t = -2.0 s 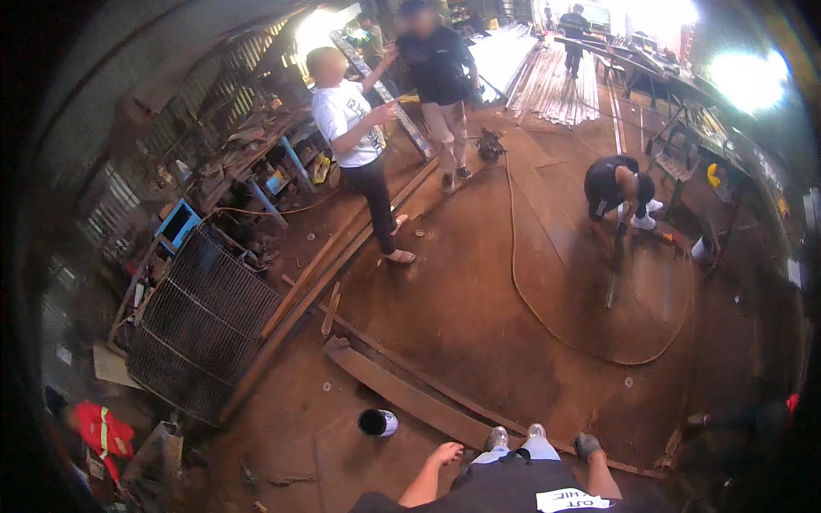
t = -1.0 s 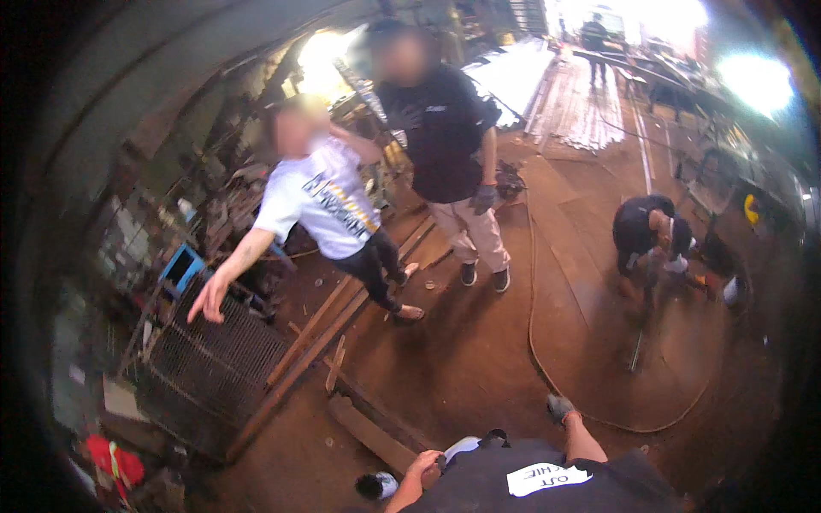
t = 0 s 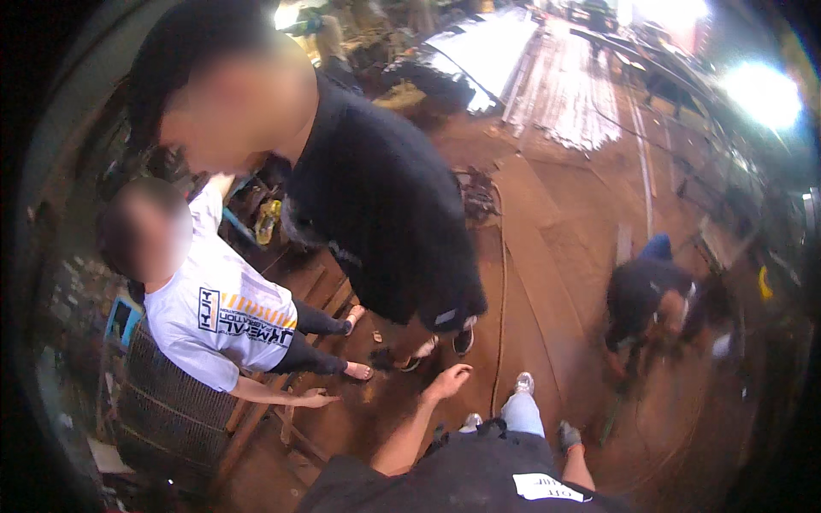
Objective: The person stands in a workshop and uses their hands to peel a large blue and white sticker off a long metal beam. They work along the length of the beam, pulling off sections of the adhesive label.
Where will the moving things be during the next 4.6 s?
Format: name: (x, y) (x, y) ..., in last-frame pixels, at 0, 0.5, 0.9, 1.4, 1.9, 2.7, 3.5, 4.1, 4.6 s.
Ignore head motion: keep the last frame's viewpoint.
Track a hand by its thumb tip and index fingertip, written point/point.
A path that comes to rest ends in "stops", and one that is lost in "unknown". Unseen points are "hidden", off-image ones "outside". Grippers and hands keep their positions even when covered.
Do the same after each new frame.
dark work glove: (568, 435) (587, 344) (581, 291) (578, 261) (574, 231) (520, 180) (541, 177) (542, 184) (546, 190)
left hand: (466, 376)/(469, 369) (472, 326)/(459, 317) (475, 381)/(472, 387) (468, 258)/(469, 263) (468, 237)/(471, 245) (511, 250)/(515, 256) (497, 252)/(503, 256) (491, 251)/(496, 255) (495, 259)/(498, 263)
right hand: (558, 428)/(557, 431) (576, 353)/(579, 347) (574, 303)/(572, 296) (563, 266)/(567, 269) (562, 240)/(562, 237) (524, 190)/(513, 188) (531, 180)/(532, 185) (534, 190)/(532, 193) (540, 199)/(534, 199)

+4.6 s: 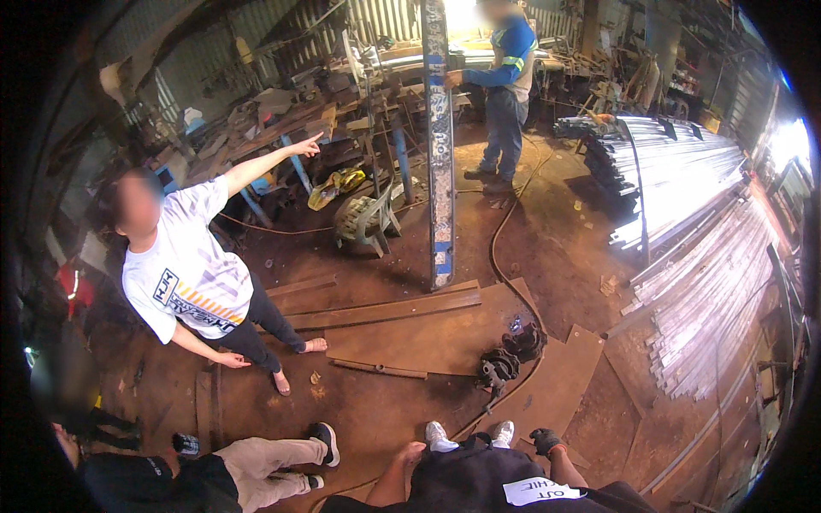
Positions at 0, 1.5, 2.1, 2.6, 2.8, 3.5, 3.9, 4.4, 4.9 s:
dark work glove: (545, 441) (481, 411) (551, 376) (578, 329) (563, 302) (511, 193) (534, 156) (524, 147) (491, 129)
left hand: (425, 446)/(426, 448) (460, 387)/(458, 388) (522, 347)/(517, 349) (559, 308)/(556, 310) (537, 286)/(535, 290) (492, 201)/(493, 207) (512, 181)/(509, 184) (496, 162)/(493, 163) (466, 153)/(466, 151)
right hand: (529, 443)/(527, 436) (465, 393)/(450, 392) (556, 356)/(529, 354) (577, 305)/(552, 309) (568, 279)/(541, 285) (506, 179)/(490, 192) (531, 143)/(513, 157) (517, 136)/(502, 153) (484, 120)/(472, 134)

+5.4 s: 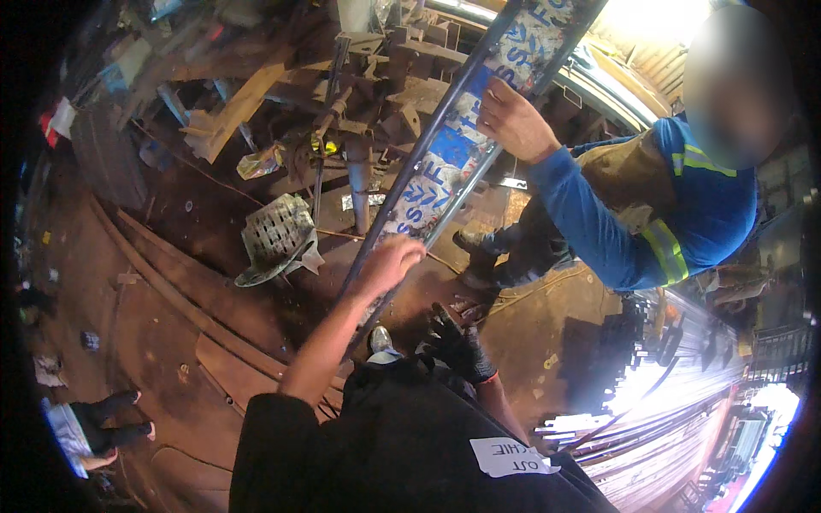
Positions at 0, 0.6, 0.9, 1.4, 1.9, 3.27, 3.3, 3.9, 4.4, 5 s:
dark work glove: (458, 346) (471, 348) (475, 349) (478, 351) (482, 351) (473, 358) stops
left hand: (419, 259)/(421, 252) (456, 171)/(467, 156) (462, 162)/(465, 154) (457, 161)/(462, 156) (462, 166)/(467, 161) (451, 159)/(461, 154) (450, 159)/(460, 154) (459, 153)/(463, 148) (458, 163)/(460, 153) (454, 306)/(455, 298)
right hand: (467, 319)/(435, 306) (490, 323)/(458, 309) (492, 325)/(459, 309) (493, 326)/(461, 313) (496, 324)/(464, 313) (485, 333)/(454, 319) (484, 333)/(453, 319) (490, 322)/(459, 313) (491, 331)/(459, 320) (485, 328)/(456, 319)

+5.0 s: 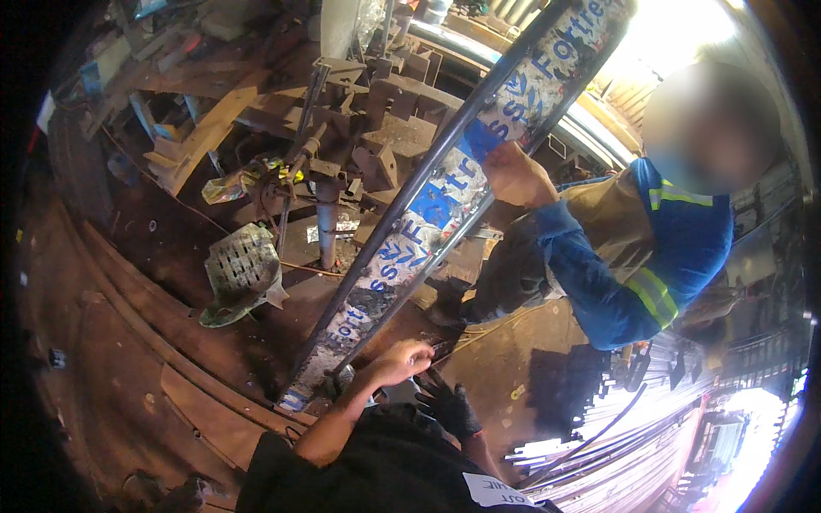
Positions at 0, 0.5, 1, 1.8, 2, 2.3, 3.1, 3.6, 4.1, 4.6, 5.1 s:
dark work glove: (448, 405) (438, 404) (431, 407) (425, 399) (417, 398) (422, 401) (427, 395) (424, 398) (403, 396) (436, 394) (421, 402)
left hand: (430, 363)/(431, 354) (410, 380)/(408, 367) (396, 372)/(398, 369) (403, 363)/(401, 361) (389, 348)/(386, 350) (390, 351)/(387, 351) (373, 351)/(376, 352) (401, 354)/(402, 354) (366, 331)/(367, 332) (331, 332)/(332, 346) (429, 404)/(423, 410)
right hand: (461, 382)/(430, 371) (446, 379)/(412, 371) (438, 385)/(405, 372) (411, 380)/(398, 373) (418, 372)/(394, 368) (420, 379)/(396, 367) (393, 403)/(393, 367) (403, 387)/(394, 365) (417, 396)/(396, 383) (447, 383)/(444, 398) (424, 387)/(408, 387)

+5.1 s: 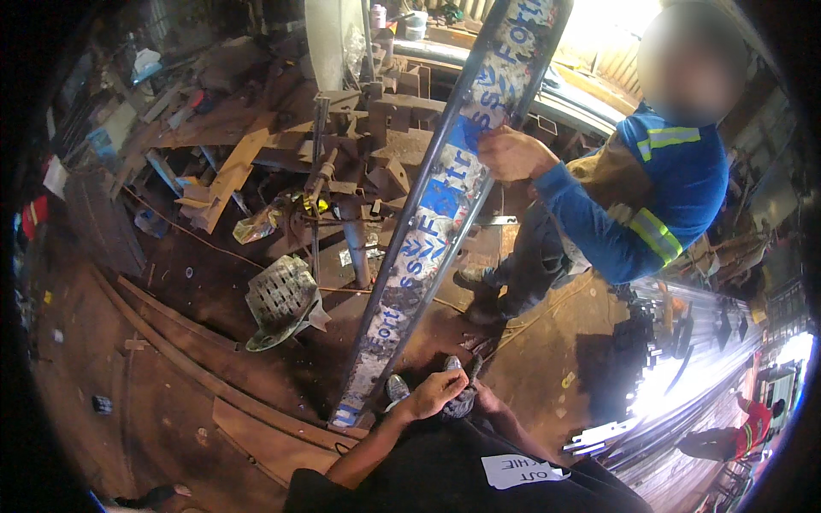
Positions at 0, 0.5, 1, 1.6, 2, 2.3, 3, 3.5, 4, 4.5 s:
dark work glove: (464, 391) (467, 380) (470, 381) (462, 380) (460, 382) (458, 381) (456, 384) (457, 382) (487, 366) (496, 366)
left hand: (465, 380)/(461, 390) (448, 383)/(448, 391) (447, 375)/(448, 369) (456, 373)/(456, 362) (457, 374)/(457, 358) (461, 373)/(460, 352) (457, 376)/(456, 360) (455, 373)/(454, 357) (431, 293)/(428, 281) (463, 154)/(455, 140)
right hand: (466, 376)/(451, 379) (477, 361)/(460, 372) (479, 360)/(462, 369) (472, 362)/(459, 372) (469, 364)/(456, 374) (467, 366)/(455, 376) (462, 367)/(450, 378) (463, 362)/(447, 371) (494, 352)/(474, 361) (509, 351)/(497, 361)

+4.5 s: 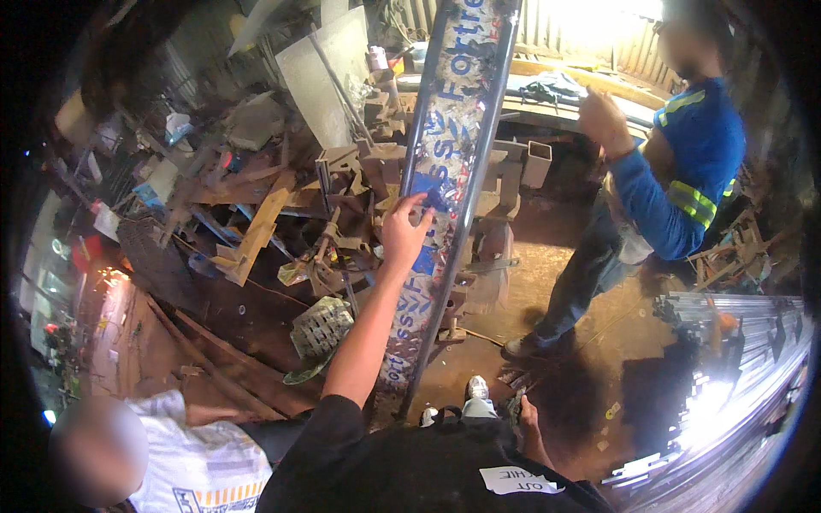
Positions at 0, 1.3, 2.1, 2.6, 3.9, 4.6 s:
dark work glove: (512, 408) (525, 359) (525, 376) (527, 379) (517, 381) (538, 321)
left hand: (432, 209)/(423, 195) (443, 192)/(437, 192) (436, 190)/(428, 188) (427, 188)/(418, 188) (399, 179)/(394, 179) (503, 315)/(503, 318)
right hand: (525, 394)/(514, 403) (524, 337)/(518, 347) (532, 363)/(525, 369) (537, 370)/(528, 377) (526, 367)/(519, 378) (543, 298)/(544, 300)

